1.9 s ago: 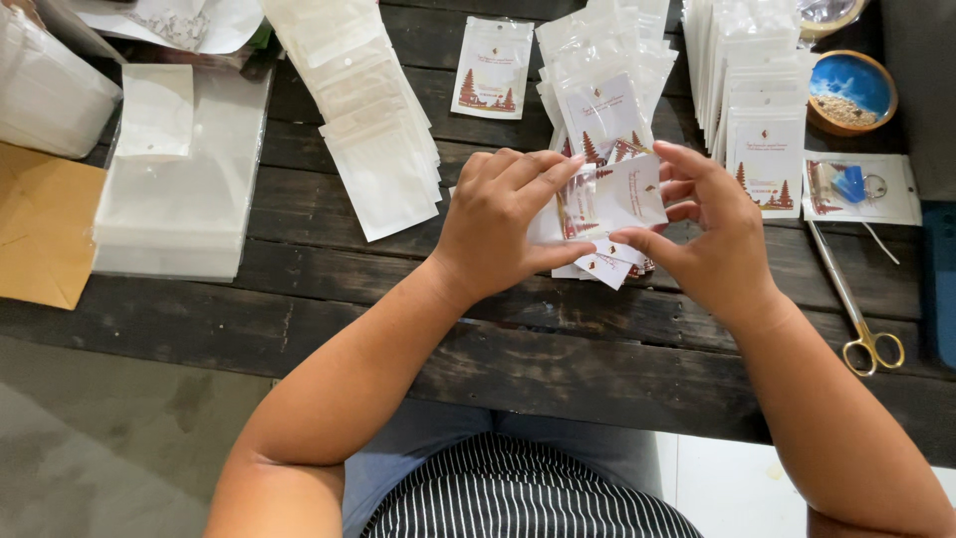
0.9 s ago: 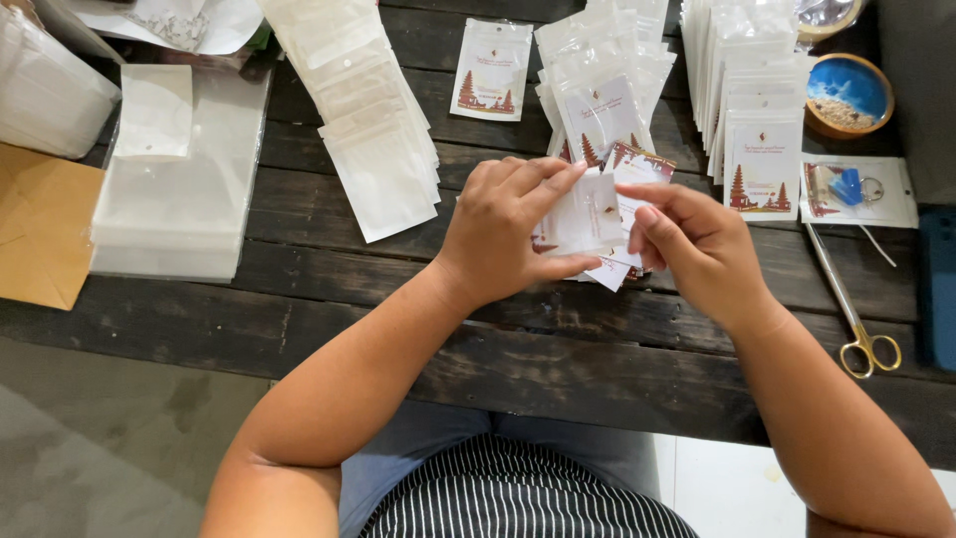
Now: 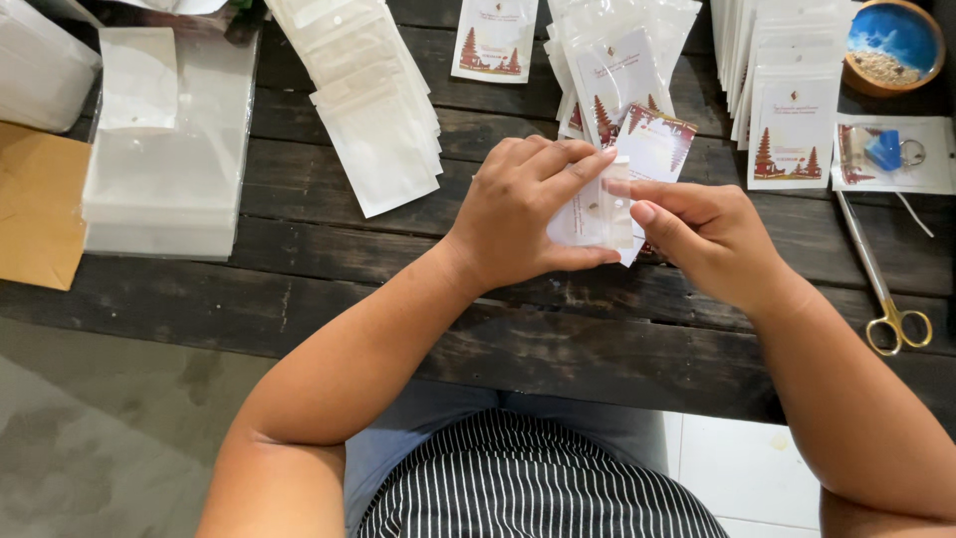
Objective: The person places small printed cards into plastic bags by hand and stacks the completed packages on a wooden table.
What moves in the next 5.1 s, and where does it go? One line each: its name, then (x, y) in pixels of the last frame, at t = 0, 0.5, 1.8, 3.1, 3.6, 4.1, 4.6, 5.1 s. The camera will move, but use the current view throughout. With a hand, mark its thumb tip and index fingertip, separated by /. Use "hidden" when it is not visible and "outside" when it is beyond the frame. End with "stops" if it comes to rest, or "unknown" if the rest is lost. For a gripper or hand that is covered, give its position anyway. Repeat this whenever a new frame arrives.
clear and white plastic bag: (586, 212) (584, 209) (602, 141) (472, 60) stops
printed temple card: (577, 214) (574, 210) (579, 153) (469, 78) stops
clear and white plastic bag: (376, 145) (376, 145) (376, 145) (376, 145) (357, 157) (339, 97) (416, 121) (579, 188)
left hand: (619, 259)/(613, 152) (618, 256)/(612, 151) (536, 137)/(554, 96) (405, 105)/(323, 58) (362, 127)/(315, 108) (332, 81)/(312, 61) (426, 59)/outside (577, 160)/(622, 98)
right hand: (640, 210)/(616, 192) (638, 214)/(614, 190) (697, 146)/(690, 136) (709, 122)/(696, 122) (715, 120)/(701, 121) (714, 121)/(700, 120) (713, 108)/(697, 102) (617, 189)/(618, 167)

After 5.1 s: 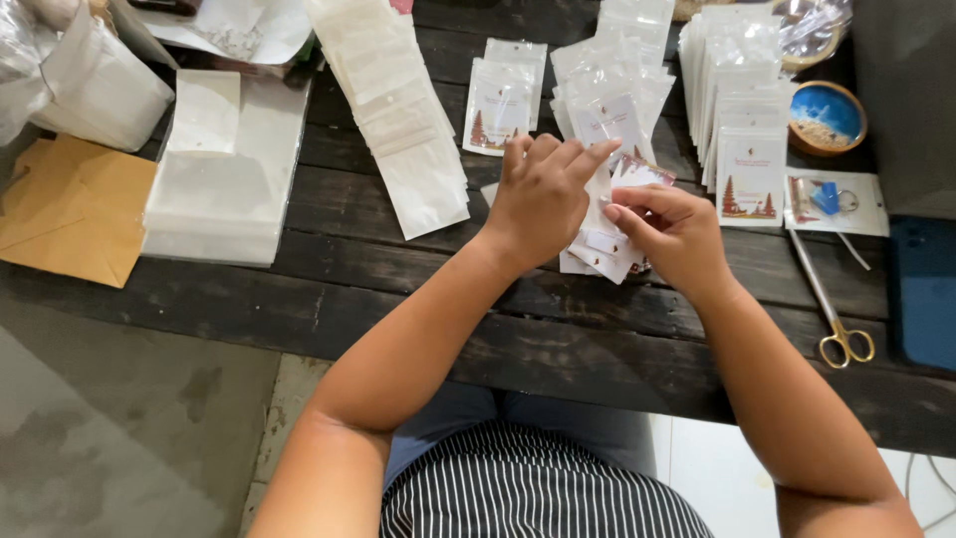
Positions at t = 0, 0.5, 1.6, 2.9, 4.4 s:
clear and white plastic bag: (586, 197) (578, 174) (631, 180) (589, 165) (565, 172)
left hand: (579, 186)/(615, 139) (625, 201)/(597, 201) (643, 229)/(623, 186) (610, 202)/(598, 127) (585, 212)/(580, 138)
right hand: (612, 209)/(612, 193) (626, 198)/(628, 206) (645, 201)/(669, 213) (639, 196)/(674, 190) (637, 200)/(654, 154)

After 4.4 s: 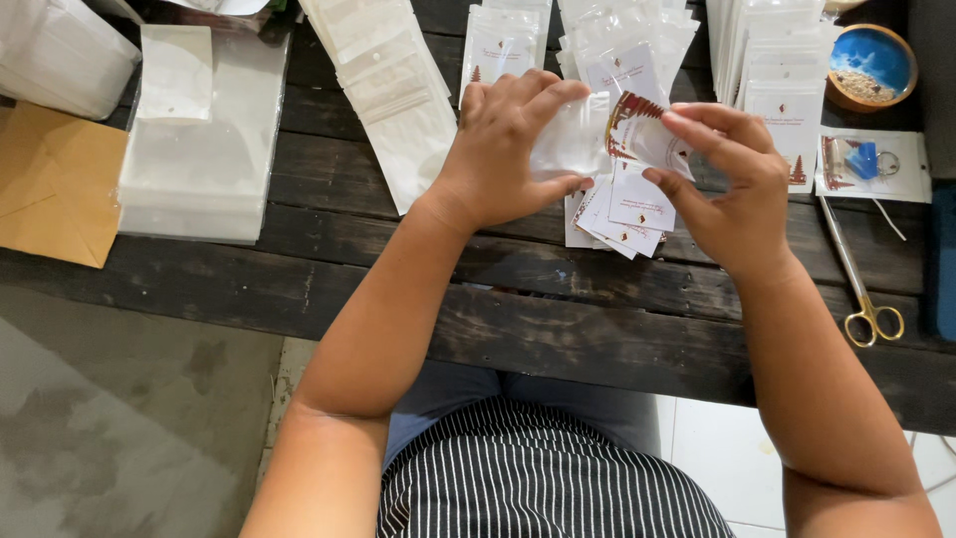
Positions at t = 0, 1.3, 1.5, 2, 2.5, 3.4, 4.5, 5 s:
clear and white plastic bag: (568, 138) (573, 146) (578, 143) (600, 157) (612, 177) (479, 50) (488, 49) (488, 49)
printed temple card: (650, 131) (638, 135) (635, 131) (595, 159) (600, 180) (482, 62) stops
clear and white plastic bag: (411, 146) (411, 146) (411, 146) (411, 146) (411, 146) (411, 146) (402, 103) (570, 145)
left hand: (591, 183)/(586, 97) (608, 190)/(602, 92) (610, 183)/(601, 85) (620, 209)/(619, 110) (636, 219)/(635, 127) (459, 71)/(449, 38) (367, 97)/(334, 79) (578, 140)/(571, 141)
right hand: (650, 168)/(671, 115) (663, 164)/(689, 115) (685, 139)/(686, 122) (670, 154)/(643, 147) (648, 180)/(623, 166) (688, 144)/(687, 130) (683, 144)/(675, 142) (631, 181)/(640, 147)

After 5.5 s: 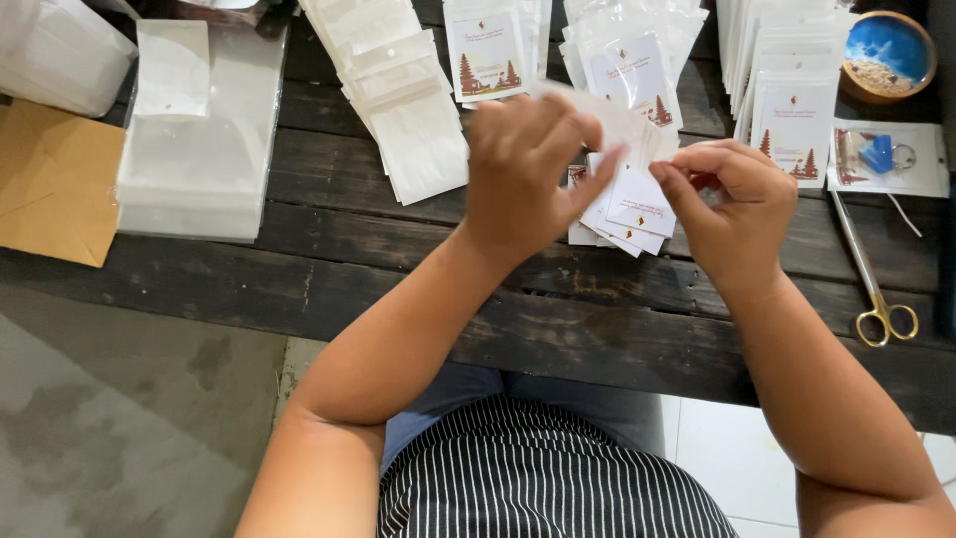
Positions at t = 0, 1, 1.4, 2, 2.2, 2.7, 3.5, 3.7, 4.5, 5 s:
clear and white plastic bag: (609, 131) (591, 130) (641, 153) (616, 198) (579, 234) (573, 235) (627, 174) (629, 177) (615, 171) (626, 182)
printed temple card: (644, 196) (644, 196) (644, 196) (644, 196) (644, 196) (644, 196) (644, 196) (644, 196) (687, 155) (688, 146)
left hand: (623, 145)/(593, 142) (625, 183)/(615, 193) (657, 209)/(644, 152) (638, 216)/(650, 205) (637, 196)/(645, 235) (631, 193)/(637, 226) (633, 196)/(656, 113) (642, 195)/(642, 118) (642, 205)/(613, 131) (650, 198)/(632, 178)
right hand: (654, 163)/(668, 167) (634, 179)/(659, 190) (664, 179)/(689, 184) (631, 219)/(652, 192) (623, 222)/(640, 205) (615, 234)/(622, 224) (637, 197)/(624, 158) (657, 181)/(635, 157) (690, 130)/(704, 121) (676, 149)/(709, 128)

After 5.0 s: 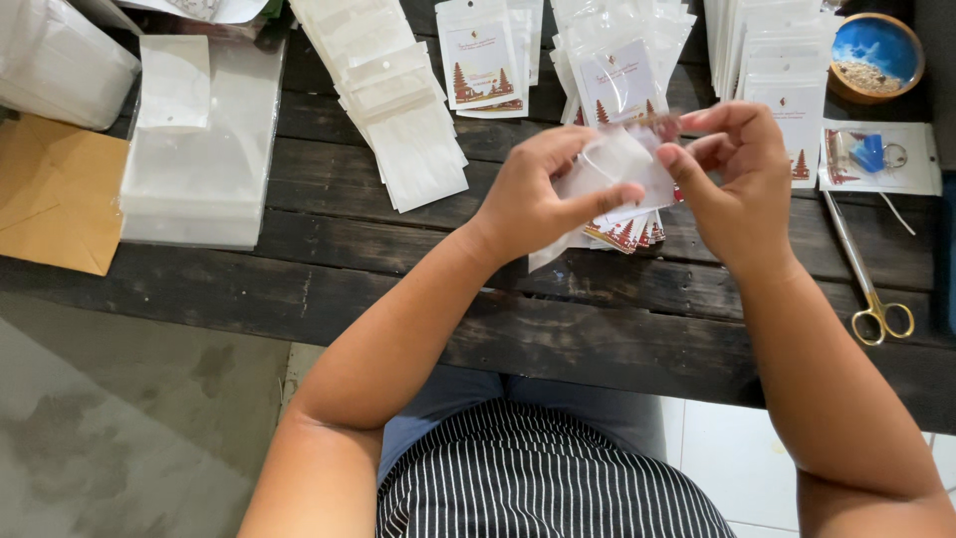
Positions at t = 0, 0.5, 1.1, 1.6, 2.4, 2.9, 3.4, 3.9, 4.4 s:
clear and white plastic bag: (600, 182) (594, 182) (557, 162) (568, 171) (590, 177) (577, 165) (594, 174) (595, 189) (592, 192)
printed temple card: (657, 146) (652, 132) (635, 134) (631, 160) (638, 169) (635, 145) (594, 172) (586, 192) (585, 195)
left hand: (635, 200)/(619, 180) (632, 181)/(625, 173) (612, 193)/(584, 110) (608, 211)/(597, 123) (613, 220)/(607, 135) (618, 202)/(595, 104) (622, 218)/(611, 117) (626, 227)/(622, 139) (637, 240)/(628, 126)
right hand: (663, 151)/(694, 131) (624, 176)/(656, 134) (658, 162)/(673, 98) (661, 179)/(647, 136) (657, 191)/(630, 161) (683, 146)/(690, 123) (662, 156)/(641, 158) (646, 183)/(642, 217) (631, 202)/(610, 174)

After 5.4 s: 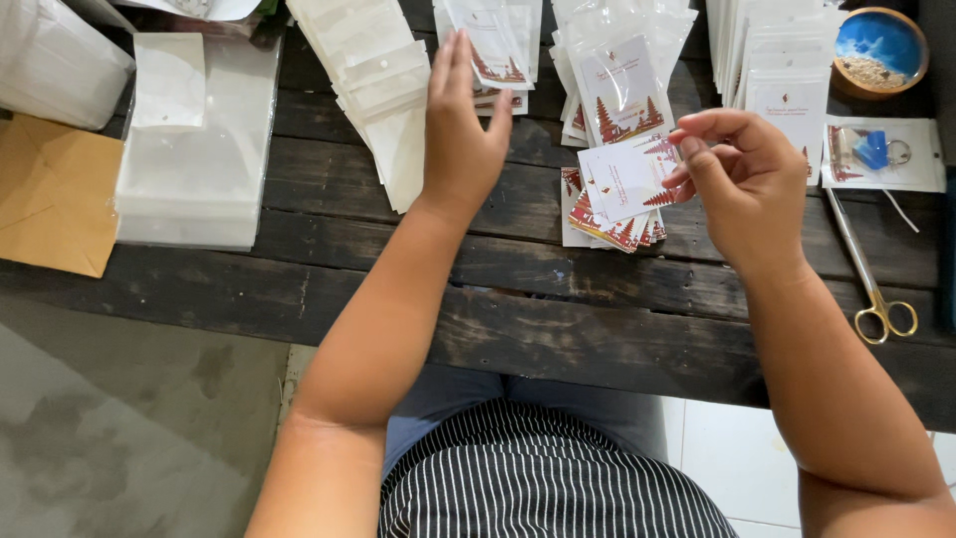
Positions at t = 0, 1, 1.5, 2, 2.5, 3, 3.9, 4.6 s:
clear and white plastic bag: (396, 149) (391, 119) (505, 168) (559, 231) (598, 104) (587, 134) (627, 162) (619, 198)
left hand: (504, 89)/(459, 31) (331, 94)/(326, 65) (502, 106)/(509, 70) (610, 199)/(619, 147) (644, 192)/(608, 183) (621, 178)/(593, 201) (658, 210)/(635, 116) (640, 238)/(636, 148)
right hand: (687, 142)/(682, 135) (676, 146)/(671, 141) (659, 162)/(645, 148) (618, 217)/(614, 208) (629, 190)/(641, 187) (629, 190)/(642, 190) (647, 180)/(677, 181) (626, 214)/(653, 217)

